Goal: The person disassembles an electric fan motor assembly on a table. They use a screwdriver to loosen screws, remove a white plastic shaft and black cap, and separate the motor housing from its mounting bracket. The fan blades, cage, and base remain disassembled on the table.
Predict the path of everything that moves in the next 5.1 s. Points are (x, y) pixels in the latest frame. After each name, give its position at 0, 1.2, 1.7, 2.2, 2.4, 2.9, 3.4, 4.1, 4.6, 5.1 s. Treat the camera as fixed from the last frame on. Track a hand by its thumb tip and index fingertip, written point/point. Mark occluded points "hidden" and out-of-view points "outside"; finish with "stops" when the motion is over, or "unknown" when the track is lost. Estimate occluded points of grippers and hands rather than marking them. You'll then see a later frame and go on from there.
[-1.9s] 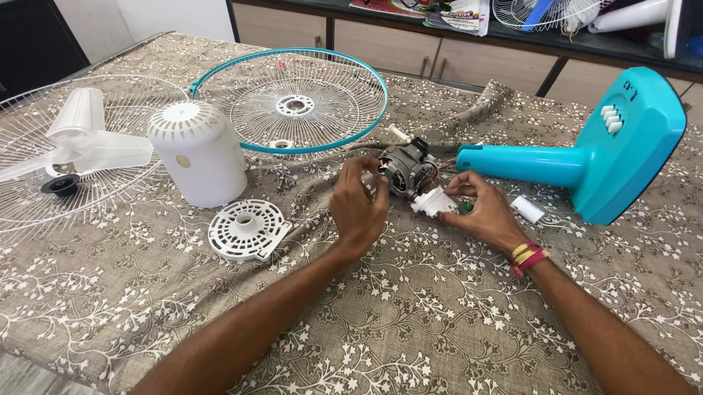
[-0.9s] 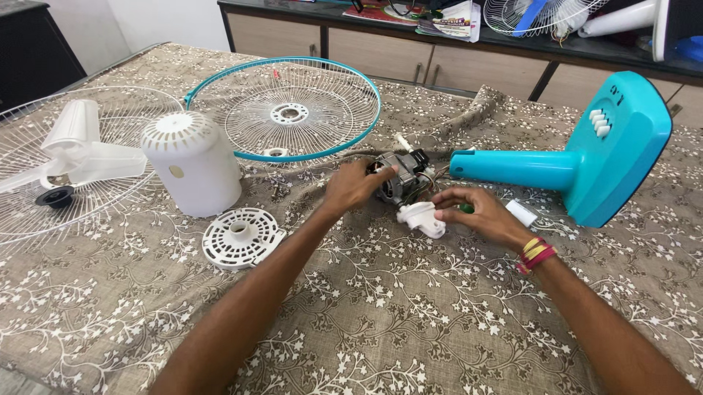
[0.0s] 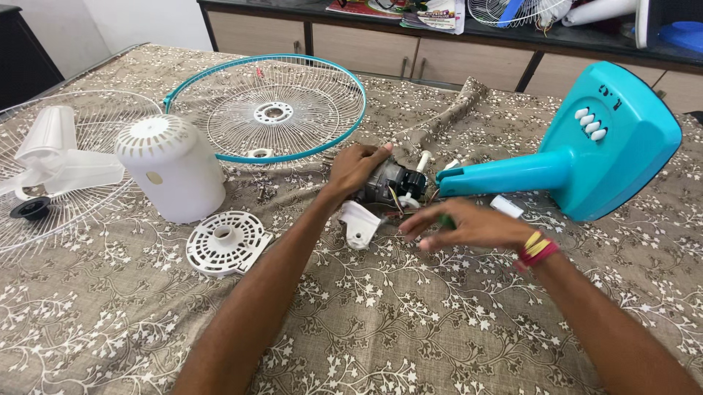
fan motor assembly with white bracket and shaft: (390, 184) (386, 176) (385, 177) (378, 174) (380, 177) (396, 183) (372, 215) (378, 222) (382, 232) (378, 247)
green-handled screwdriver: (446, 222) (437, 208) (428, 232) (436, 216) (437, 210) (455, 210) (421, 259) (411, 270) (400, 291) (481, 226)
teal fan base with stand: (590, 151) (593, 152) (593, 152) (593, 152) (593, 152) (593, 152) (584, 157) (583, 155) (586, 157) (574, 159)
white cylindrical capacitor: (506, 206) (506, 206) (506, 206) (506, 206) (506, 206) (506, 206) (524, 225) stops
left hand: (389, 146)/(382, 169) (368, 140)/(368, 157) (368, 142)/(369, 163) (354, 138)/(365, 149) (353, 139)/(364, 148) (386, 141)/(379, 151) (391, 186)/(370, 192) (389, 186)/(373, 187) (421, 210)/(413, 199) (430, 251)/(442, 226)
right hand: (421, 250)/(405, 230) (415, 207)/(428, 188) (404, 232)/(405, 210) (406, 213)/(412, 188) (409, 204)/(412, 192) (430, 199)/(430, 194) (389, 260)/(397, 254) (381, 265)/(388, 257) (371, 279)/(382, 274) (527, 189)/(481, 219)

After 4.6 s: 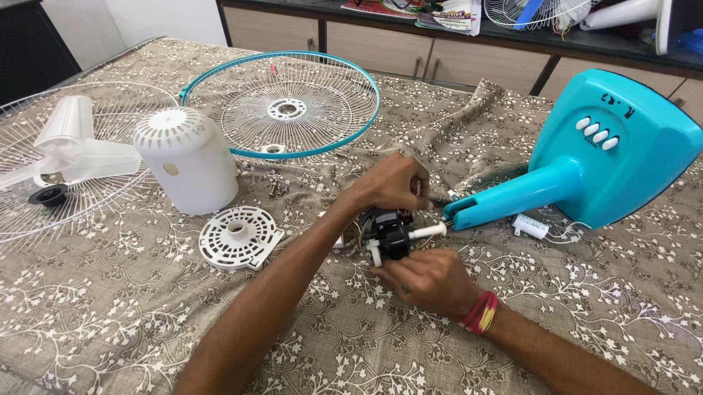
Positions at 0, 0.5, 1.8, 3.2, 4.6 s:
fan motor assembly with white bracket and shaft: (387, 229) (383, 244) (386, 213) stops
green-handled screwdriver: (404, 287) (488, 224) (437, 231) (428, 230) (420, 230)
teal fan base with stand: (594, 158) (578, 159) stops
left hand: (427, 208)/(419, 197) (435, 249)/(448, 224) (384, 263)/(377, 217) stops
right hand: (375, 276)/(386, 270) (536, 188)/(488, 217) (439, 231)/(427, 222) (432, 236)/(427, 222) (429, 235)/(419, 223)

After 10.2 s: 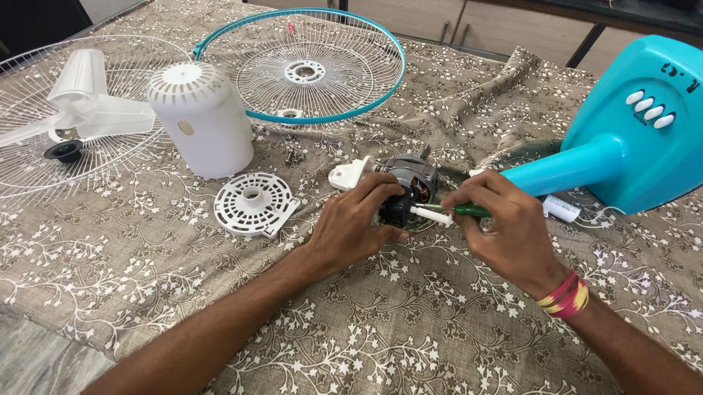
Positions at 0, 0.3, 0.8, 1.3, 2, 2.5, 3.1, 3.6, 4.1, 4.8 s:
green-handled screwdriver: (459, 210) (460, 205) (460, 206) (448, 203) (458, 206) (457, 208) (444, 209) (470, 194) (463, 187) (490, 199)
left hand: (407, 240)/(396, 191) (407, 240)/(397, 192) (409, 242)/(393, 191) (404, 239)/(393, 190) (407, 236)/(399, 191) (403, 235)/(398, 190) (406, 237)/(402, 192) (414, 240)/(405, 192) (417, 245)/(408, 194) (409, 237)/(412, 189)
right hand: (456, 215)/(444, 200) (455, 217)/(448, 199) (454, 216)/(445, 199) (463, 205)/(452, 199) (457, 216)/(445, 197) (448, 217)/(445, 199) (456, 212)/(449, 205) (443, 198)/(443, 196) (429, 203)/(433, 196) (466, 204)/(468, 207)

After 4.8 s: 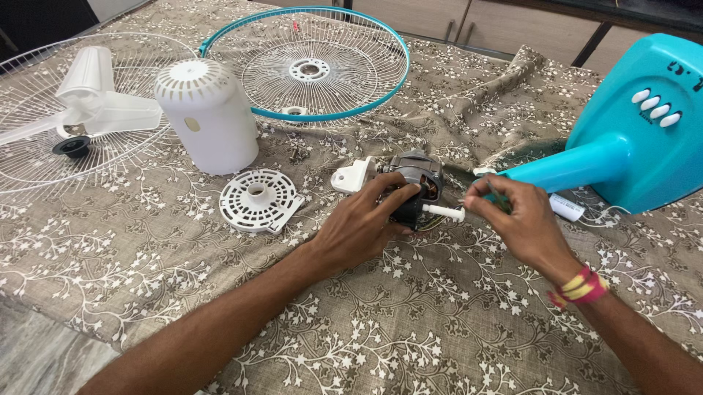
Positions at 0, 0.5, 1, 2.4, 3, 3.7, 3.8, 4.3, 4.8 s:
green-handled screwdriver: (491, 196) (480, 241) (476, 235) (470, 232) (468, 232) (473, 228) (474, 227) (455, 229) (461, 230)
left hand: (410, 234)/(414, 186) (409, 233)/(418, 187) (408, 234)/(419, 185) (405, 229)/(414, 185) (405, 223)/(414, 182) stops
right hand: (467, 202)/(469, 204) (456, 257)/(459, 245) (465, 245)/(454, 226) (455, 238)/(448, 226) (461, 235)/(460, 224) (460, 232)/(461, 224) (458, 234)/(460, 224) (460, 232)/(463, 231) (460, 227)/(461, 231)

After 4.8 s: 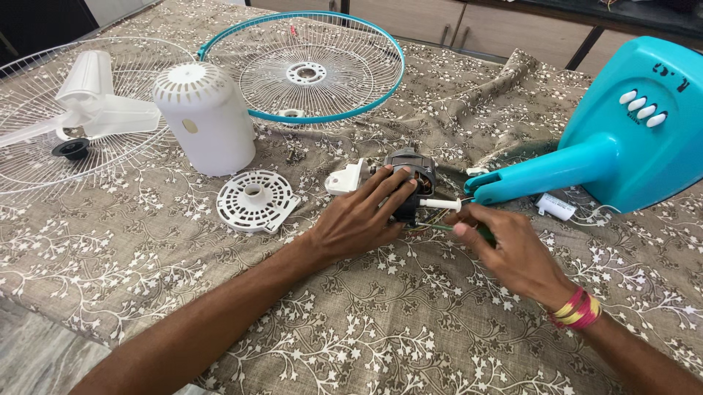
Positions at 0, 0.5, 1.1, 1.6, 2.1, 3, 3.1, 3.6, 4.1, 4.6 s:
green-handled screwdriver: (456, 229) (457, 233) (450, 222) (446, 215) (444, 218) (442, 222) (442, 222) (450, 231) (458, 233) (476, 213)
left hand: (400, 220)/(408, 182) (404, 223)/(408, 182) (406, 221)/(408, 177) (407, 218)/(404, 174) (407, 218)/(405, 176) (405, 217)/(404, 177) (407, 218)/(404, 176) (408, 221)/(406, 177) (407, 220)/(406, 179) (408, 225)/(429, 192)
right hand: (455, 226)/(457, 230) (445, 243)/(450, 233) (430, 228)/(433, 216) (427, 224)/(427, 211) (427, 223)/(430, 210) (426, 224)/(428, 209) (427, 224)/(430, 213) (435, 233)/(436, 218) (438, 235)/(439, 220) (452, 212)/(465, 191)

